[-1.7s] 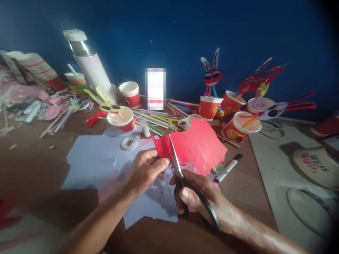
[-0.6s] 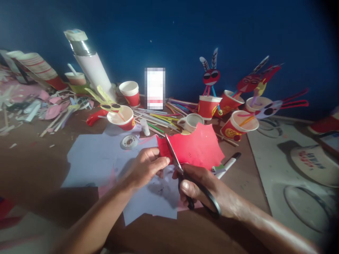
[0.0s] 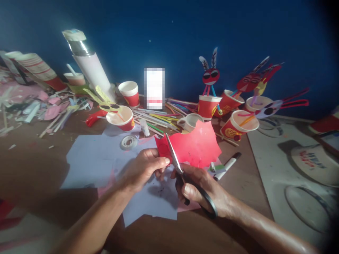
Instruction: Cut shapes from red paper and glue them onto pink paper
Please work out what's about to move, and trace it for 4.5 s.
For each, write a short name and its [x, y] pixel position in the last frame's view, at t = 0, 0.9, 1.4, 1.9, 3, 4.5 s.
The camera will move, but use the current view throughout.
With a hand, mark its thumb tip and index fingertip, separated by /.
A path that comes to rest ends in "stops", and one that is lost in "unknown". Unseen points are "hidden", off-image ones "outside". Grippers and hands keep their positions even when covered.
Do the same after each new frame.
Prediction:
red paper sheet: [191, 147] [190, 147] [193, 145] [191, 147] [200, 157] [195, 158]
left hand: [169, 160]/[164, 168] [169, 160]/[163, 169] [172, 156]/[171, 164] [169, 154]/[167, 165] [164, 158]/[161, 169] [167, 158]/[162, 168]
right hand: [182, 187]/[177, 185] [180, 189]/[174, 184] [183, 186]/[174, 179] [181, 189]/[170, 180] [175, 196]/[180, 189] [179, 194]/[179, 189]

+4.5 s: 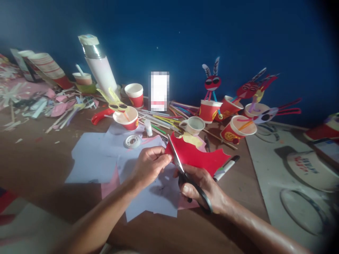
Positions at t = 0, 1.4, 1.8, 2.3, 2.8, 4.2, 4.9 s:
red paper sheet: [197, 157] [195, 157] [199, 155] [194, 159] [192, 161] [190, 159] [186, 161]
left hand: [170, 156]/[166, 166] [171, 158]/[166, 167] [175, 152]/[166, 168] [169, 155]/[161, 165] [169, 156]/[163, 166] [174, 156]/[161, 171] [172, 158]/[162, 171]
right hand: [182, 189]/[181, 186] [181, 190]/[177, 185] [183, 186]/[173, 180] [184, 192]/[172, 182] [183, 191]/[174, 184] [188, 210]/[177, 188] [187, 214]/[177, 190]

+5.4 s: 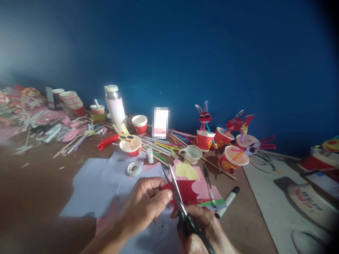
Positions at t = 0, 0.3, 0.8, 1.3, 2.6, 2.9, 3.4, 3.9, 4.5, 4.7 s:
black-handled scissors: [185, 215] [185, 214] [184, 213] [187, 211] [196, 198] [196, 199] [193, 201] [192, 200] [193, 198] [194, 197]
red paper sheet: [186, 192] [186, 193] [187, 195] [190, 193] [194, 188] [195, 189] [193, 189] [193, 189] [188, 196] [188, 196]
left hand: [176, 191]/[166, 205] [174, 190]/[167, 203] [170, 192]/[165, 201] [176, 189]/[170, 197] [186, 177]/[175, 187] [188, 177]/[176, 188] [181, 179]/[171, 188] [181, 181]/[174, 188] [179, 178]/[169, 185] [178, 178]/[167, 183]
right hand: [190, 248]/[177, 227] [190, 248]/[179, 227] [187, 245]/[173, 222] [189, 244]/[177, 221] [199, 223]/[187, 215] [198, 226]/[183, 211] [197, 229]/[181, 208] [193, 227]/[183, 212] [193, 220]/[182, 210] [195, 218]/[182, 207]

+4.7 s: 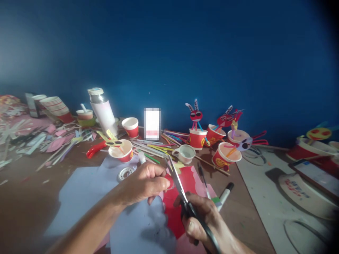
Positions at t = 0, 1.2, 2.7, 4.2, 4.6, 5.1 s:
black-handled scissors: [186, 202] [186, 205] [214, 171] [187, 196] stops
small red paper circle: [169, 181] [171, 183] [192, 191] [178, 179] stops
left hand: [169, 183]/[157, 191] [172, 184]/[162, 194] [195, 194]/[187, 202] [178, 181]/[175, 188] stops
right hand: [187, 227]/[176, 213] [186, 232]/[179, 220] [198, 187]/[204, 177] [182, 217]/[179, 203] [182, 216]/[178, 205] [187, 216]/[179, 208]

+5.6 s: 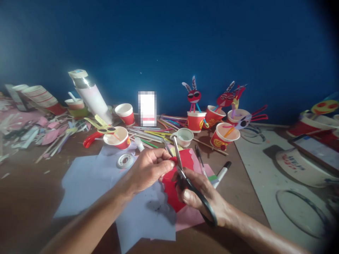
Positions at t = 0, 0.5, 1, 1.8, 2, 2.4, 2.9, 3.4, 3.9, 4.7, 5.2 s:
small red paper circle: [174, 161] [175, 158] [175, 157] [172, 159] [170, 160] [169, 160] [172, 158] [168, 160] [168, 159] [164, 159] [163, 159]
left hand: [173, 163]/[170, 168] [175, 159]/[170, 169] [178, 159]/[175, 167] [173, 162]/[169, 169] [171, 163]/[167, 168] [171, 163]/[165, 170] [173, 161]/[167, 170] [170, 163]/[161, 172] [170, 160]/[161, 171] [165, 162]/[158, 170] [163, 164]/[157, 170]
right hand: [183, 193]/[175, 186] [182, 192]/[179, 185] [182, 189]/[179, 185] [180, 195]/[177, 188] [178, 196]/[177, 190] [178, 197]/[181, 194] [179, 191]/[177, 187] [177, 197]/[178, 192] [178, 195]/[179, 192] [177, 200]/[185, 198] [177, 201]/[186, 198]

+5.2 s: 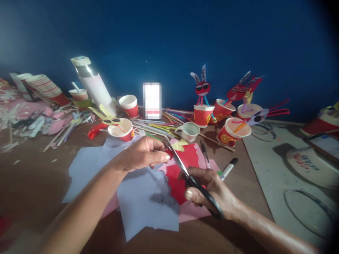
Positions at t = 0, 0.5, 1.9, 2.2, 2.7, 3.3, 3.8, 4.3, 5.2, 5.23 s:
black-handled scissors: [189, 176] [191, 168] [192, 160] [189, 162] [205, 157] [202, 164] [214, 156] [212, 152] [199, 165] [201, 165]
red paper sheet: [180, 174] [180, 174] [180, 174] [180, 174] [180, 174] [184, 174] [173, 159] [175, 156] [180, 192] [182, 192]
small red paper circle: [168, 152] [168, 153] [150, 194] [148, 194] stops
left hand: [169, 157]/[163, 163] [170, 154]/[163, 163] [149, 194]/[136, 199] [148, 193]/[134, 194] [163, 167]/[162, 171] [169, 167]/[168, 170] [156, 157]/[151, 160] [154, 155]/[149, 158] [154, 170]/[156, 168] [154, 172]/[157, 170]
right hand: [183, 195]/[191, 192] [186, 177]/[186, 178] [186, 169]/[190, 173] [183, 168]/[188, 174] [196, 166]/[195, 161] [193, 172]/[193, 168] [205, 163]/[204, 159] [200, 161]/[202, 151] [198, 184]/[195, 173] [198, 183]/[196, 172]

